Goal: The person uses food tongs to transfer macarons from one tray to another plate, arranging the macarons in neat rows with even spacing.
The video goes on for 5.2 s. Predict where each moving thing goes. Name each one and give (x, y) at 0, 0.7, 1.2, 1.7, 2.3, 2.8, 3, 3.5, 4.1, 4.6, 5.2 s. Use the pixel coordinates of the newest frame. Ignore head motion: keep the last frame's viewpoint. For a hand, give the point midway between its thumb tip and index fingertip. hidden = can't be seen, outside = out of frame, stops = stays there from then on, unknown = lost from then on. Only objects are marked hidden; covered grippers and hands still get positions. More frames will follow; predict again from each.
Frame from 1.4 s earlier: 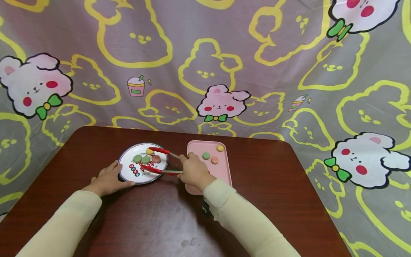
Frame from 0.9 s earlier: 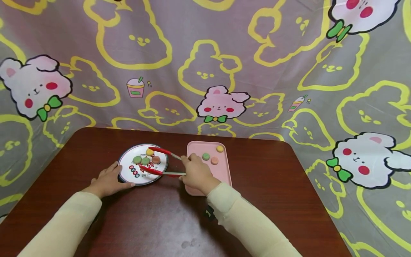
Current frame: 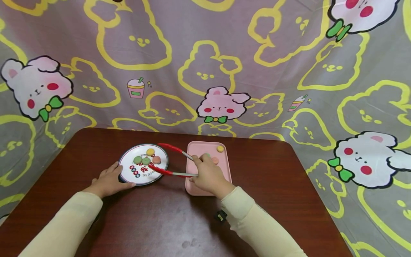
red and steel food tongs: (180, 163) (190, 163) (197, 162) (205, 161) (211, 159) (218, 159) (219, 159) (226, 161) (230, 164) (231, 166) (233, 167)
right hand: (190, 168) (200, 168) (205, 169) (214, 166) (222, 163) (228, 164) (230, 164) (236, 167) (240, 170) (241, 172) (244, 173)

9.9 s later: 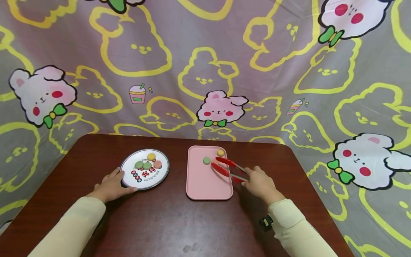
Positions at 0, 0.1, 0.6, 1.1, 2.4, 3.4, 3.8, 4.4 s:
red and steel food tongs: (234, 171) (233, 171) (230, 169) (226, 166) (211, 161) (202, 159) (197, 159) (191, 160)
pink macaron: (215, 162) (213, 162) (211, 159) (206, 156) (189, 151) (180, 150) (175, 151) (169, 152)
right hand: (243, 178) (243, 178) (240, 175) (235, 172) (219, 166) (210, 165) (206, 167) (200, 167)

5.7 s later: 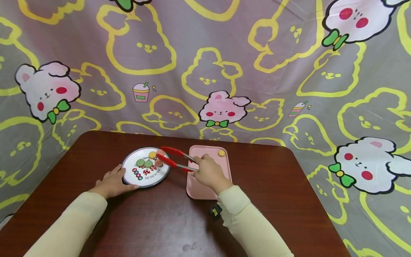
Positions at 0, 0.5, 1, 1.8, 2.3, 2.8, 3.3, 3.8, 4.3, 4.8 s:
red and steel food tongs: (182, 161) (179, 162) (174, 163) (166, 168) (163, 171) (163, 172) stops
pink macaron: (160, 153) (156, 154) (152, 155) (144, 162) (141, 167) (141, 170) stops
right hand: (191, 167) (188, 167) (183, 168) (176, 173) (174, 175) (174, 176) (174, 177) stops

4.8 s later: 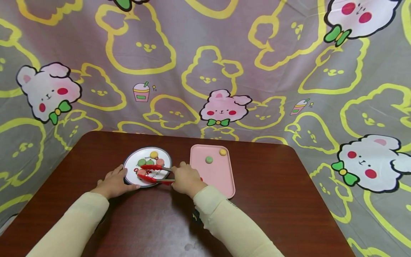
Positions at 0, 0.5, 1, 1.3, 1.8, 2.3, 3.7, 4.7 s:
red and steel food tongs: (162, 174) (162, 174) (162, 174) (162, 174) (162, 174) (166, 174) (179, 172) (194, 173)
right hand: (172, 178) (172, 179) (172, 179) (172, 178) (173, 178) (177, 178) (189, 177) (204, 179)

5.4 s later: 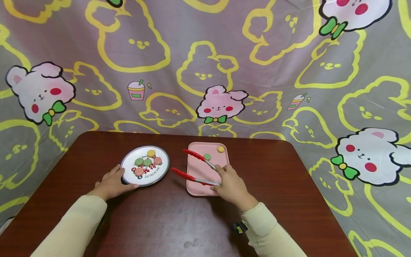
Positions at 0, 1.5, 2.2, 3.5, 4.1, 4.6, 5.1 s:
red and steel food tongs: (203, 171) (217, 171) (221, 169) (224, 167) stops
right hand: (213, 177) (226, 177) (229, 175) (233, 172) stops

